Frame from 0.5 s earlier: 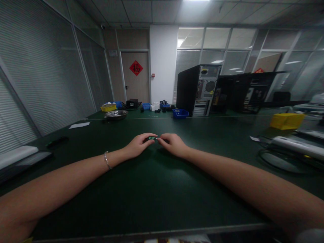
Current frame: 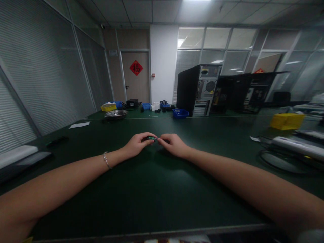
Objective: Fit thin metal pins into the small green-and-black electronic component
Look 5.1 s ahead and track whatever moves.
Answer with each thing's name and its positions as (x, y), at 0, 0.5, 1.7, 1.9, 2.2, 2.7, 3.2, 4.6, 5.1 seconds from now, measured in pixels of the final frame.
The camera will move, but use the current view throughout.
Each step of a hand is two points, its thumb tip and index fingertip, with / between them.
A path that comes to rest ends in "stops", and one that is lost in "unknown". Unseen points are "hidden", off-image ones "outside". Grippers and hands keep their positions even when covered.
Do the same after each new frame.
small green-and-black electronic component: (152, 138) (151, 138) (150, 135) (150, 137) (150, 138) (151, 138) (148, 140) (151, 137) (153, 147)
left hand: (154, 141)/(158, 138) (153, 141)/(157, 137) (151, 138)/(156, 135) (152, 141)/(156, 137) (152, 143)/(156, 139) (151, 140)/(150, 133) (152, 147)/(158, 136) (151, 138)/(154, 134) (153, 144)/(157, 148)
right hand: (158, 141)/(161, 146) (158, 140)/(159, 145) (157, 136)/(158, 141) (156, 137)/(155, 139) (155, 138)/(154, 136) (155, 140)/(153, 140) (155, 143)/(152, 144) (159, 137)/(159, 142) (157, 139)/(158, 145)

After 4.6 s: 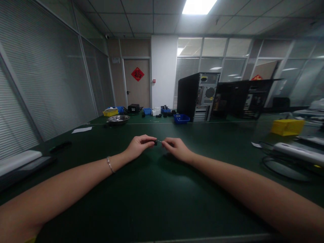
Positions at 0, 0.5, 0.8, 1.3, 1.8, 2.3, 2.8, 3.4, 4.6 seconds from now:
small green-and-black electronic component: (155, 143) (156, 153) (152, 151) (152, 149) (150, 147) (151, 148) (158, 147) stops
left hand: (154, 144)/(158, 140) (157, 150)/(160, 153) (160, 157)/(158, 151) (155, 155)/(159, 149) (154, 152)/(157, 148) (154, 152)/(157, 147) (159, 155)/(160, 143) (158, 155)/(160, 142) (158, 149)/(161, 144)
right hand: (163, 143)/(162, 148) (161, 145)/(161, 151) (162, 145)/(162, 149) (163, 153)/(161, 149) (162, 154)/(160, 150) (161, 155)/(161, 150) (163, 150)/(164, 146) (162, 152)/(163, 149) (164, 144)/(165, 142)

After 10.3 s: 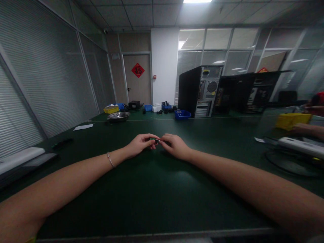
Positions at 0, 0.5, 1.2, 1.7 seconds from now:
left hand: (155, 141)/(159, 139) (156, 141)/(159, 138) (155, 142)/(160, 140) (154, 142)/(153, 137)

